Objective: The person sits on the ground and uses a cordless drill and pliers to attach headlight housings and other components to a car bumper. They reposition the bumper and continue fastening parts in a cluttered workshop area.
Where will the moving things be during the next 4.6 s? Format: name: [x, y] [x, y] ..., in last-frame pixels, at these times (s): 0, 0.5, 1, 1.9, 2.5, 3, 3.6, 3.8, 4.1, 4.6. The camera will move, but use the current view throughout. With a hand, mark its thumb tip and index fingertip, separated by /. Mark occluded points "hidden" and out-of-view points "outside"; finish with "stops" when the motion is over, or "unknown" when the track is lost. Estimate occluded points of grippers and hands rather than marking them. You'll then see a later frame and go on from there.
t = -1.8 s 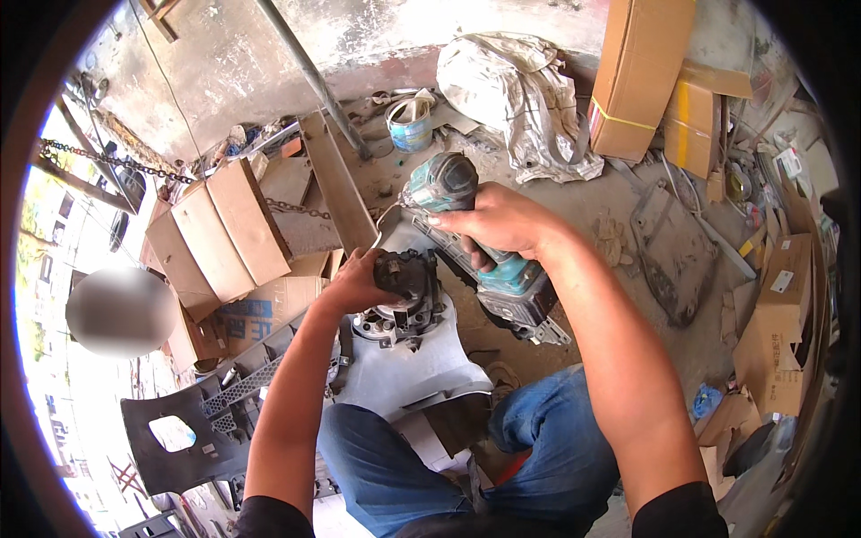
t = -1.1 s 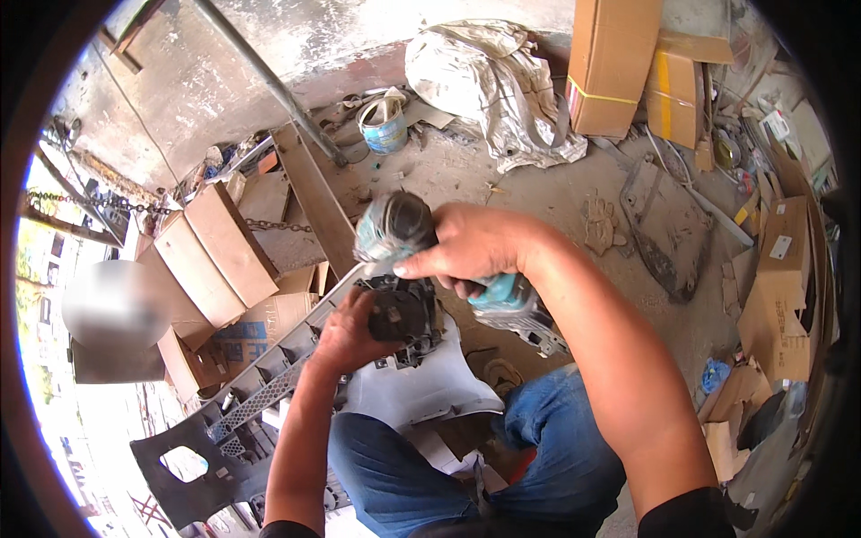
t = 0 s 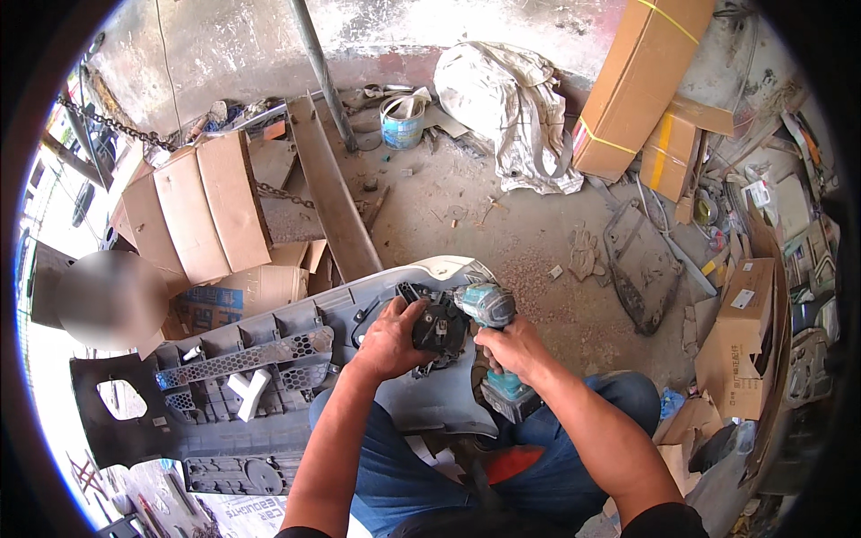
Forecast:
teal cordless drill: [498, 339] [505, 342] [505, 340] [502, 338] [501, 335] [503, 340] [539, 312] [513, 326] [490, 333] [478, 317]
round black fog light: [436, 324] [436, 324] [436, 324] [438, 325] [432, 320] [428, 324] [311, 331] [262, 378] [285, 412] [285, 418]
left hand: [430, 356]/[425, 303] [431, 355]/[426, 302] [432, 357]/[427, 303] [432, 356]/[429, 302] [428, 352]/[423, 296] [426, 354]/[419, 298] [316, 360]/[288, 306] [267, 391]/[238, 360] [292, 428]/[263, 404] [280, 407]/[256, 393]
right hand: [478, 337]/[482, 341] [486, 338]/[490, 346] [486, 336]/[492, 344] [482, 335]/[482, 332] [482, 330]/[488, 340] [483, 339]/[490, 348] [516, 324]/[512, 311] [492, 337]/[492, 331] [464, 333]/[471, 341] [454, 313]/[460, 321]

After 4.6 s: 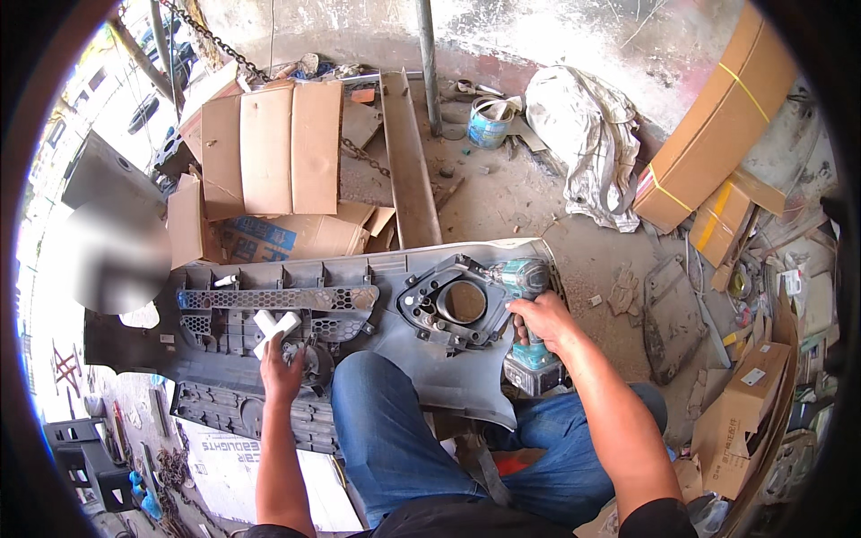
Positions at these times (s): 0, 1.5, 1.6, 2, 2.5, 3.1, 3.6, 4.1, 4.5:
teal cordless drill: [529, 315] [529, 312] [529, 312] [531, 310] [527, 312] [529, 312] [548, 315] [564, 338] [565, 338]
left hand: [304, 353]/[284, 333] [470, 355]/[456, 336] [470, 355]/[456, 336] [468, 351]/[454, 334] [475, 284]/[481, 268] [476, 277]/[481, 270] [472, 269]/[470, 267] [451, 299]/[449, 318] [454, 309]/[461, 308]
right hand: [508, 305]/[511, 314] [508, 297]/[513, 305] [507, 297]/[513, 306] [508, 297]/[515, 309] [505, 300]/[512, 313] [506, 300]/[514, 314] [526, 303]/[533, 313] [543, 329]/[550, 339] [547, 329]/[553, 339]

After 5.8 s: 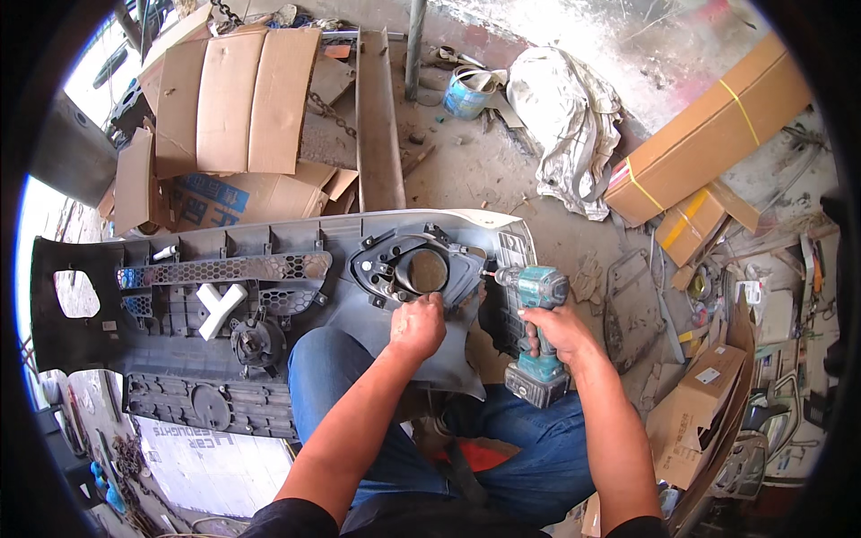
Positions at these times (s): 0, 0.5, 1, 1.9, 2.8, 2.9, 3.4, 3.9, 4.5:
teal cordless drill: [538, 323] [540, 322] [540, 318] [540, 317] [426, 245] [425, 242] [424, 242] [428, 244] [430, 248]
left hand: [433, 311]/[432, 308] [437, 304]/[435, 300] [479, 269]/[485, 258] [448, 263]/[449, 256] [409, 294]/[408, 282] [414, 298]/[412, 285] [407, 301]/[404, 287] [363, 297]/[366, 297] [371, 288]/[369, 294]
right hand: [521, 312]/[525, 319] [523, 308]/[527, 316] [519, 305]/[524, 315] [522, 312]/[525, 318] [399, 244]/[410, 249] [397, 240]/[408, 246] [396, 241]/[405, 246] [398, 243]/[408, 248] [402, 246]/[412, 251]

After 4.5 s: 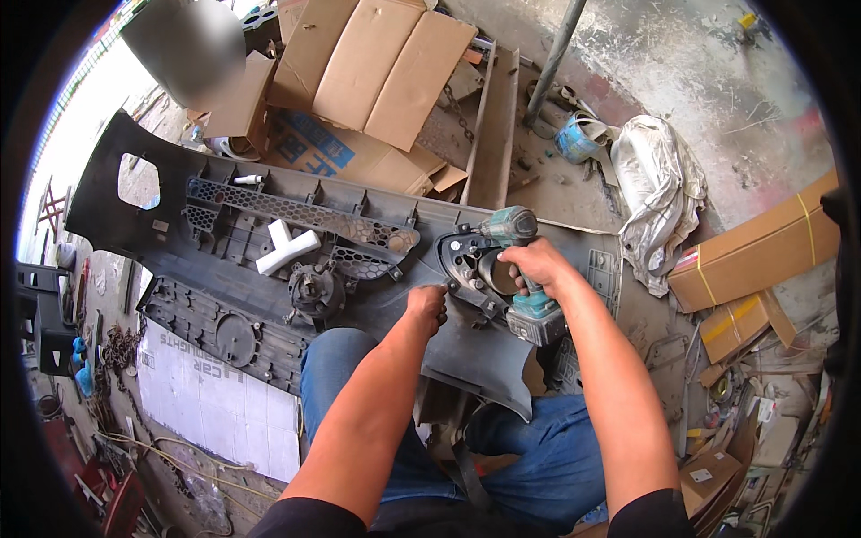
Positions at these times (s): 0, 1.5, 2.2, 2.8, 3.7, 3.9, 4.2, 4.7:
left hand: [446, 285]/[443, 290] [452, 285]/[449, 293] [454, 292]/[450, 299] [455, 293]/[453, 299] [457, 240]/[460, 237] [459, 242]/[460, 236] [460, 245]/[459, 239] [378, 215]/[381, 214]

